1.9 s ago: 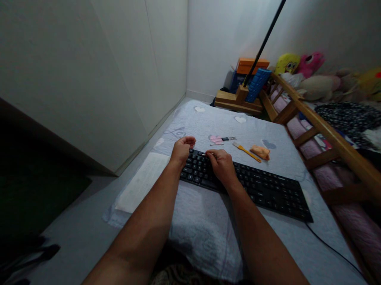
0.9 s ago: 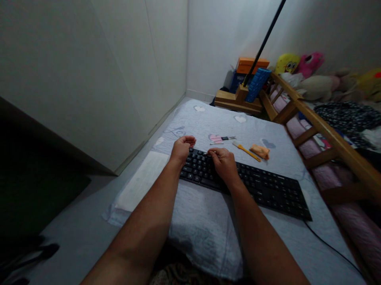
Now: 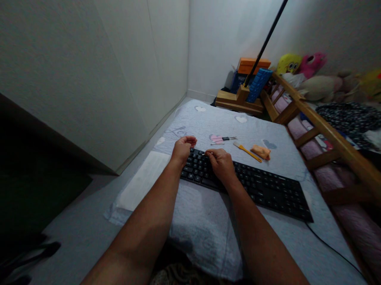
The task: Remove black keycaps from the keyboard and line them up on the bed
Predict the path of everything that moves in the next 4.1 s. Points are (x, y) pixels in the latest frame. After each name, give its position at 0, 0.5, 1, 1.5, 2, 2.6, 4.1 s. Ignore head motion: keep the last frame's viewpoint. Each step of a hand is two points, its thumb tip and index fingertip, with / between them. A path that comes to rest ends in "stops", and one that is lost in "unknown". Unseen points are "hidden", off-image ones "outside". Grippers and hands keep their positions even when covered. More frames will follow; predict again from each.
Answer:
thin white cotton swab: (204, 154) (208, 154) (205, 154) (209, 155) (209, 154) (218, 155) (217, 154)

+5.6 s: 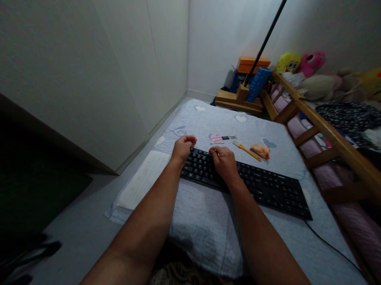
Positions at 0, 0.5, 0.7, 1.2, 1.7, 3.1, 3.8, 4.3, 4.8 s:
thin white cotton swab: (217, 153) (217, 153) (217, 152) (217, 154) (217, 153) (208, 154) (208, 154) (212, 154) (211, 154)

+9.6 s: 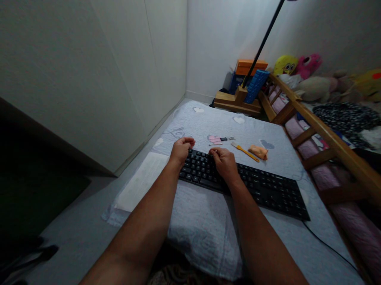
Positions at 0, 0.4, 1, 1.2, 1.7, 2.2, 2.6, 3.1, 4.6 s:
right hand: (213, 152)/(207, 154) (217, 151)/(213, 155) (213, 151)/(208, 154) (215, 151)/(210, 155) (215, 152)/(211, 155) (216, 152)/(211, 155) (216, 152)/(212, 155) (217, 151)/(213, 155) (219, 152)/(215, 156)

